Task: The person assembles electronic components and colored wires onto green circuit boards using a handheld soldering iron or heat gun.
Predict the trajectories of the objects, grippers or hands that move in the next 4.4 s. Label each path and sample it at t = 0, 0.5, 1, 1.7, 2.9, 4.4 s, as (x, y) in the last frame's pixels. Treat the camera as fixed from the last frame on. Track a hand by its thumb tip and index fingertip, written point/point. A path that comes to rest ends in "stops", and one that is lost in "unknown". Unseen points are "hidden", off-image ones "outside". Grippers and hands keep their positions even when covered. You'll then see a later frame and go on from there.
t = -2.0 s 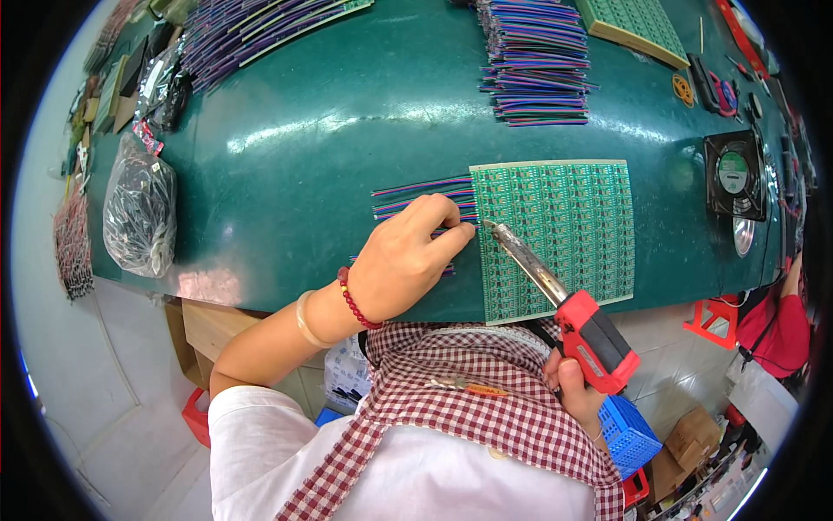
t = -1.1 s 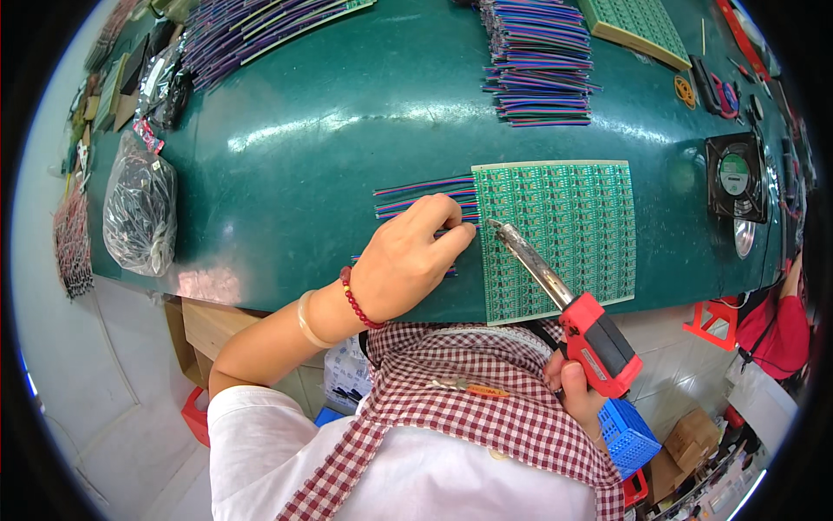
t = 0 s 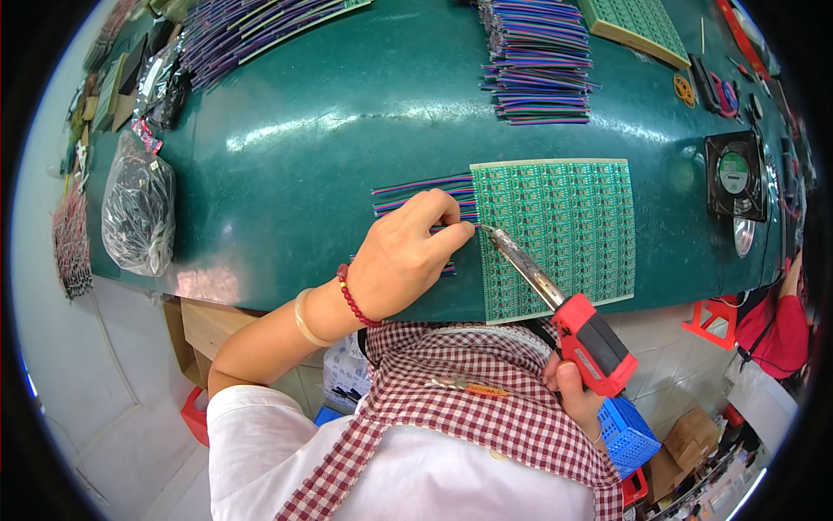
red and black soldering gun: (582, 333) (583, 336) (586, 334) (602, 335) (624, 332) (601, 336)
left hand: (449, 239)/(465, 229) (448, 240)/(466, 229) (448, 239)/(466, 229) (436, 251)/(439, 241) (438, 263)/(446, 245) (452, 242)/(465, 233)
right hand: (555, 365)/(549, 361) (553, 369)/(549, 366) (559, 366)/(555, 352) (577, 370)/(576, 334) (602, 363)/(596, 331) (573, 371)/(574, 336)

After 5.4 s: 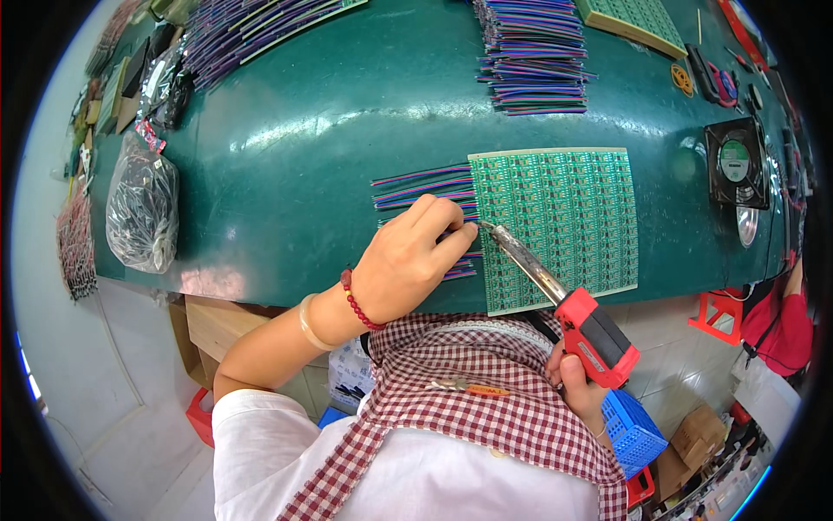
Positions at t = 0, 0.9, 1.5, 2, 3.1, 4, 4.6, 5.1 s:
left hand: (450, 242)/(472, 229) (445, 244)/(470, 228) (448, 249)/(469, 231) (453, 251)/(470, 230) (452, 247)/(470, 230) (452, 222)/(456, 214) stops
right hand: (558, 359)/(557, 338) (566, 361)/(558, 353) (563, 369)/(561, 340) (566, 366)/(563, 351) (574, 366)/(573, 330) (568, 357)/(567, 323) stops

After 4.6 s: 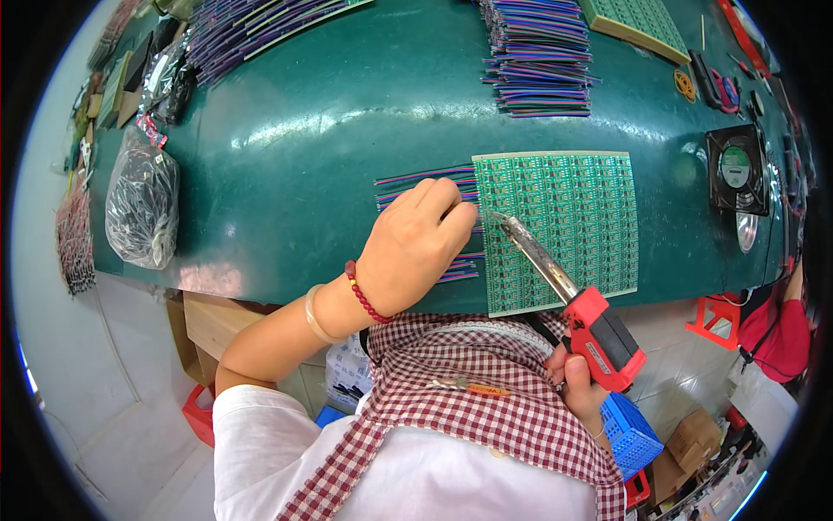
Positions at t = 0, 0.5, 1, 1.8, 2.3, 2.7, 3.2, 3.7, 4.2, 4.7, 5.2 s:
red and black soldering gun: (594, 326) (593, 325) (611, 320) (619, 329) (592, 339) (587, 339) (589, 342) (588, 342) (590, 345) (597, 345) (614, 340)
left hand: (460, 226)/(463, 219) (460, 224)/(463, 216) (451, 198)/(453, 189) (459, 231)/(470, 225) (455, 251)/(472, 240) (452, 252)/(474, 240) (453, 253)/(473, 242) (453, 253)/(473, 242) (452, 255)/(474, 244) (451, 259)/(472, 245) (446, 283)/(458, 257)
right hand: (565, 360)/(565, 328) (565, 359)/(566, 326) (585, 355)/(584, 319) (595, 360)/(591, 328) (567, 373)/(567, 341) (562, 371)/(558, 356) (562, 372)/(557, 370) (560, 373)/(554, 371) (564, 377)/(555, 374) (565, 380)/(556, 372) (587, 369)/(572, 359)

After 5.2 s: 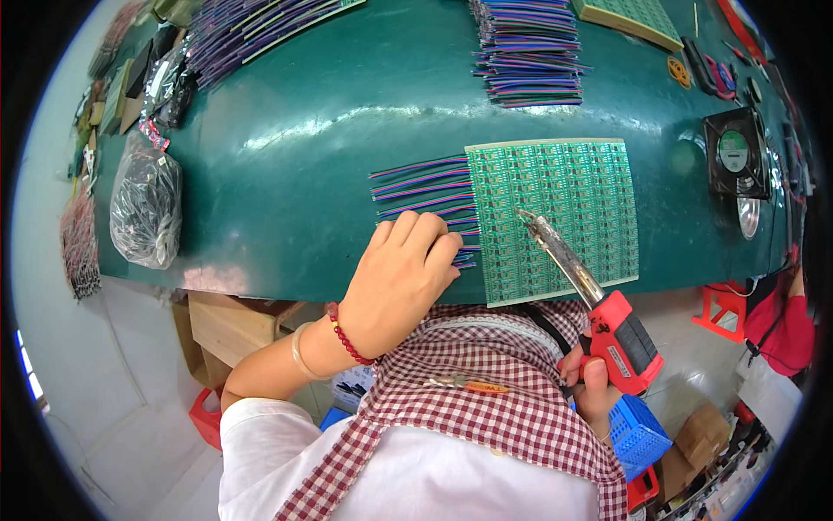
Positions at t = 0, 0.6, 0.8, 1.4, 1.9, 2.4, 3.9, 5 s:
red and black soldering gun: (616, 330) (634, 322) (639, 322) (635, 326) (630, 327) (596, 335) (590, 341) (595, 344)
small bunch of multicolored wires: (465, 260) (473, 274) (477, 199) (477, 194) (478, 193) (436, 195) stops
left hand: (443, 275)/(454, 248) (444, 284)/(457, 270) (451, 211)/(461, 194) (460, 196)/(463, 191) (462, 197)/(463, 194) (448, 251)/(470, 241) (452, 258)/(471, 242) (453, 262)/(468, 244)
right hand: (589, 360)/(574, 350) (611, 354)/(604, 318) (618, 355)/(609, 320) (612, 356)/(606, 323) (605, 360)/(602, 324) (577, 368)/(575, 336) (557, 376)/(556, 367) (570, 372)/(561, 368)

